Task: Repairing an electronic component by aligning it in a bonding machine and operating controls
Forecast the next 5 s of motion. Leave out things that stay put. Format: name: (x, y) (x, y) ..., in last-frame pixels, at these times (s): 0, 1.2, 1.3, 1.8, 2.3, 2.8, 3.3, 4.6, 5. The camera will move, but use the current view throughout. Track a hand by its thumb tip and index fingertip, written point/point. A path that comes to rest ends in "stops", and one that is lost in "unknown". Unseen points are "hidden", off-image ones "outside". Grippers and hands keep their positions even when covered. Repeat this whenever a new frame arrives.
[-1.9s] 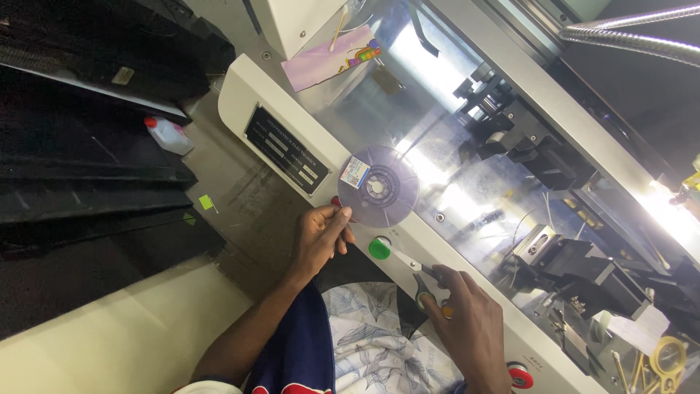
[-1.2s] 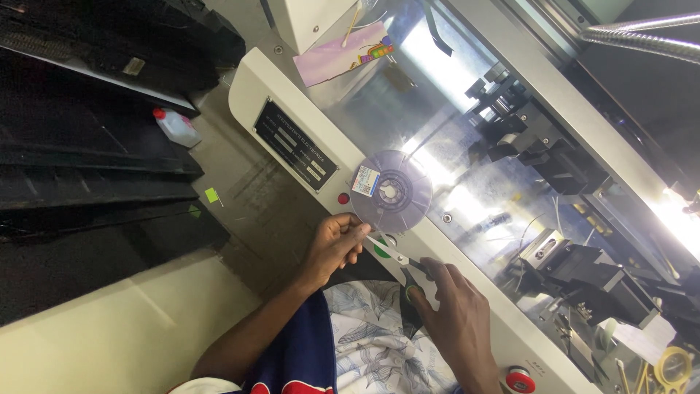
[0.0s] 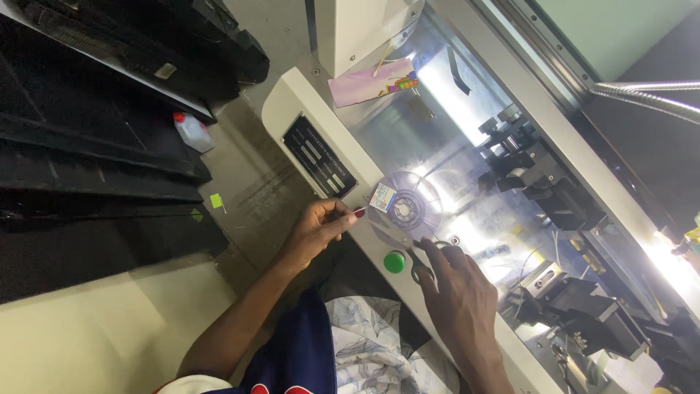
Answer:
green-handled scissors: (409, 246) (390, 207) (390, 207) (391, 207) (393, 206) (450, 190) stops
translucent tape reel with label: (405, 208) (405, 208) (405, 208) (405, 208) (405, 208) (414, 183) (428, 187) (411, 182) (411, 182)
thin strip of bonding tape: (359, 211) (369, 190) (369, 189) (368, 190) (378, 201) (423, 225) (480, 255) (520, 314) outside
left hand: (354, 218)/(352, 223) (366, 197)/(363, 202) (366, 196)/(364, 200) (367, 194)/(363, 199) (376, 209)/(375, 209) (396, 197)/(394, 195) (439, 248)/(437, 239) (457, 296)/(494, 274) (450, 337)/(461, 329)
right hand: (421, 270)/(422, 242) (404, 235)/(404, 209) (403, 236)/(404, 209) (409, 236)/(405, 209) (406, 228)/(407, 213) (456, 212)/(465, 203) (486, 261)/(480, 251) (517, 315)/(521, 313) outside

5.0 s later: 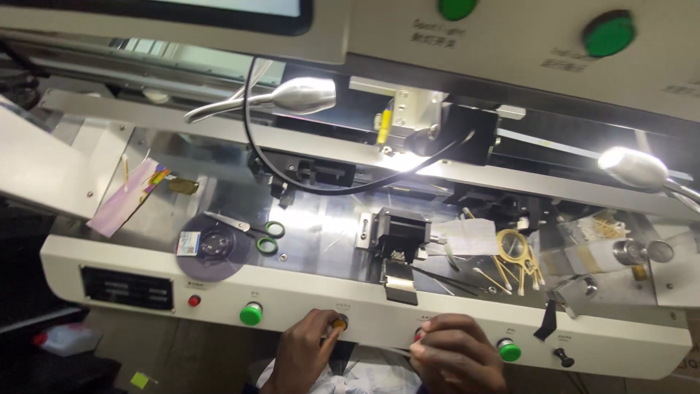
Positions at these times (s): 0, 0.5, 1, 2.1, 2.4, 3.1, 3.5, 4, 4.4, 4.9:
thin strip of bonding tape: (398, 350) (488, 215) (471, 155) hidden hidden hidden hidden hidden hidden hidden
left hand: (339, 331)/(339, 319) (345, 323)/(335, 322) (347, 331)/(337, 319) (399, 155)/(391, 160) (399, 155)/(386, 166) (395, 154)/(381, 169) (392, 151)/(388, 156) (393, 152)/(392, 150) (392, 148)/(394, 143) (403, 155)/(385, 169)
right hand: (411, 358)/(414, 349) (494, 233)/(496, 230) (467, 163)/(467, 162) (440, 163)/(464, 178) (441, 166)/(464, 178) (443, 165)/(465, 177) (442, 167)/(462, 177) (434, 169)/(458, 175) (433, 165)/(459, 177) (436, 165)/(463, 178)

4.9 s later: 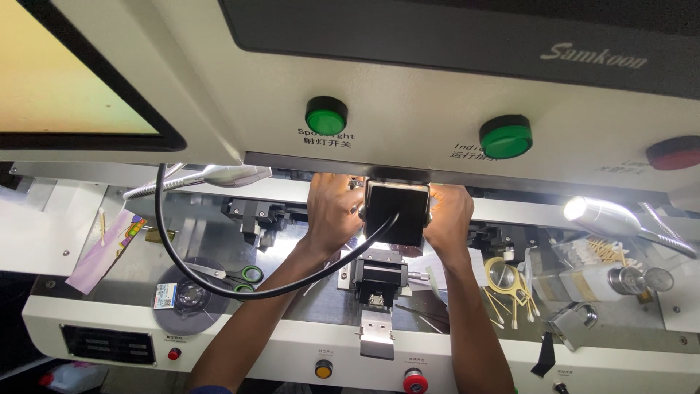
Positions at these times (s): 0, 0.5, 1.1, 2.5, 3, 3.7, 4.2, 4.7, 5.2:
left hand: (370, 197)/(351, 213) (366, 196)/(348, 215) (365, 200)/(350, 217) (367, 200)/(353, 215) (367, 197)/(354, 209) (363, 190)/(358, 188) stops

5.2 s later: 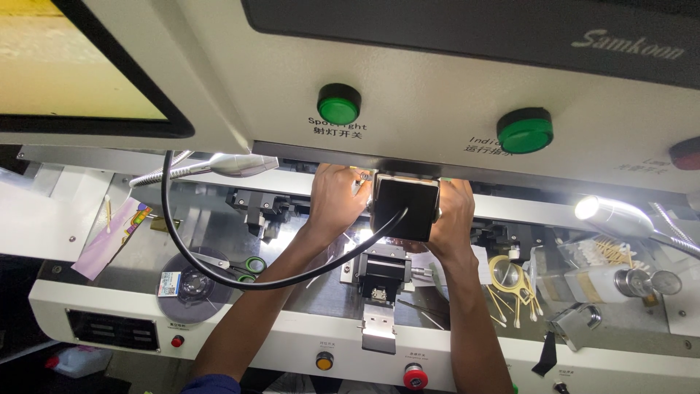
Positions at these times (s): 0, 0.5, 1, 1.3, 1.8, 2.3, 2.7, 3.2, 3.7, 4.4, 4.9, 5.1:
left hand: (367, 183)/(364, 182) (367, 182)/(364, 181) (367, 194)/(364, 196) (369, 197)/(359, 199) (369, 200)/(358, 202) (369, 199)/(358, 199) (379, 197)/(365, 198) (379, 195)/(369, 195) (379, 198)/(369, 198) (348, 186)/(345, 185) (349, 185)/(355, 186) (348, 186)/(354, 187)
right hand: (403, 201)/(431, 218) (401, 201)/(427, 213) (395, 208)/(427, 214) (402, 202)/(427, 212) (400, 201)/(431, 212) (410, 196)/(441, 217) (431, 198)/(452, 211) (446, 195)/(455, 209) (408, 201)/(427, 216) (402, 203)/(426, 214) stops

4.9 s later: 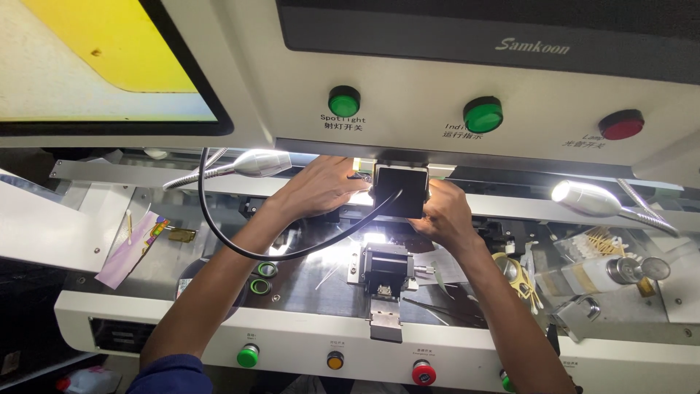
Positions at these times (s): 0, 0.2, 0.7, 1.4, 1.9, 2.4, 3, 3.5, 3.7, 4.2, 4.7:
thin strip of bonding tape: hidden hidden hidden hidden hidden hidden (437, 232) (431, 212) (443, 190) (454, 190) (453, 186)
left hand: (352, 191)/(358, 192) (351, 192)/(357, 193) (352, 185)/(348, 184) (365, 199)/(354, 196) (365, 199)/(355, 197) (362, 196)/(353, 194) (332, 368)/(331, 358) (336, 360)/(325, 357) stops
right hand: (399, 206)/(426, 217) (398, 205)/(424, 216) (404, 204)/(421, 213) (403, 202)/(421, 211) (410, 197)/(422, 213) (433, 215)/(423, 209) (456, 247)/(444, 235) (445, 227)/(436, 219) (452, 204)/(443, 195) (487, 175)/(486, 183) (470, 183)/(474, 195)

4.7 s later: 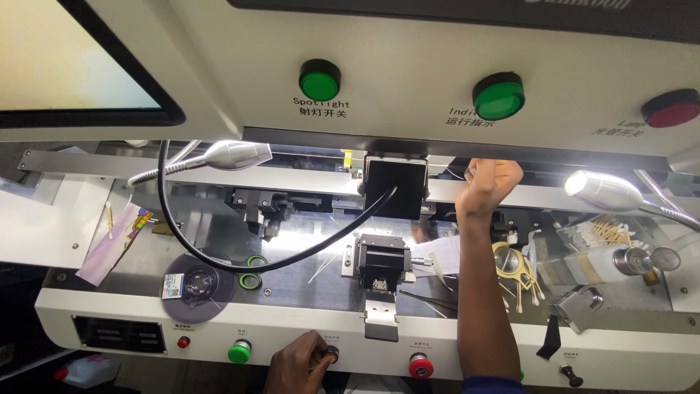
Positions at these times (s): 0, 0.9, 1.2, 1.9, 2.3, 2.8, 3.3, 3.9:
right hand: (474, 169)/(478, 183) (475, 170)/(481, 184) (477, 169)/(474, 179) (458, 139)/(477, 174) (456, 137)/(445, 121) (455, 137)/(445, 120) (454, 134)/(446, 122) (458, 140)/(446, 141)

